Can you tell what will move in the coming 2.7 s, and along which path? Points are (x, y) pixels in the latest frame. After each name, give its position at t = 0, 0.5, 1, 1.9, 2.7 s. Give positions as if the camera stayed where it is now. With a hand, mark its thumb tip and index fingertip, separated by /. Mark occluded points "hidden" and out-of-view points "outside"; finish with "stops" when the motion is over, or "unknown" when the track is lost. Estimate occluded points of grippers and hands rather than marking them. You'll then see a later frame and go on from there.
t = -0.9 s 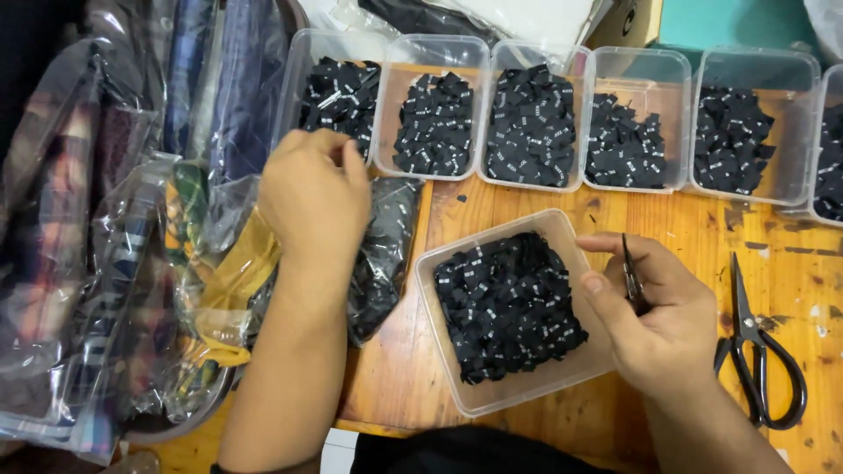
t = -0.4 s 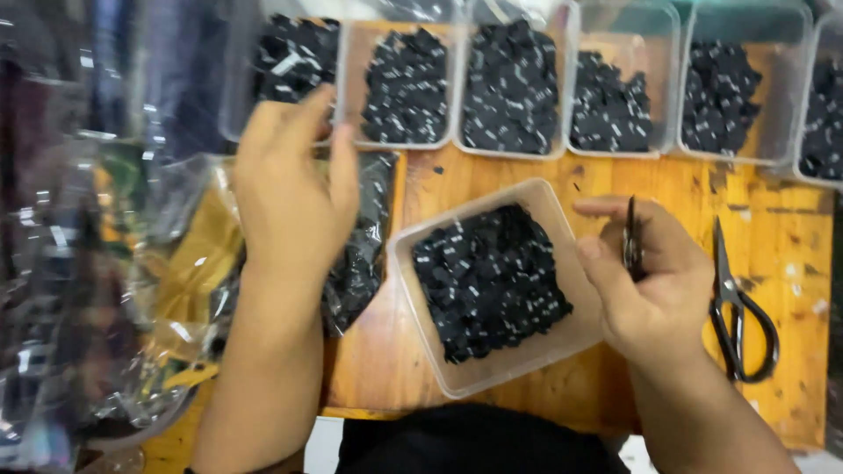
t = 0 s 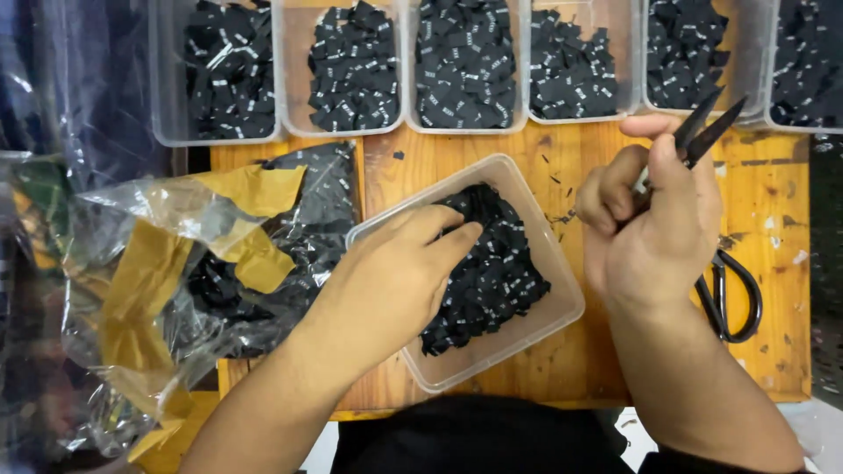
small black thread snips: (678, 155) (680, 161) (667, 162) (658, 166) (596, 193)
left hand: (433, 254)/(474, 224) (455, 279)/(490, 232) (466, 261)/(472, 253) (437, 257)/(446, 267) (487, 253)/(483, 251)
right hand: (667, 141)/(630, 133) (667, 143)/(631, 134) (645, 149)/(621, 135) (616, 160)/(609, 137) (554, 199)/(538, 179)

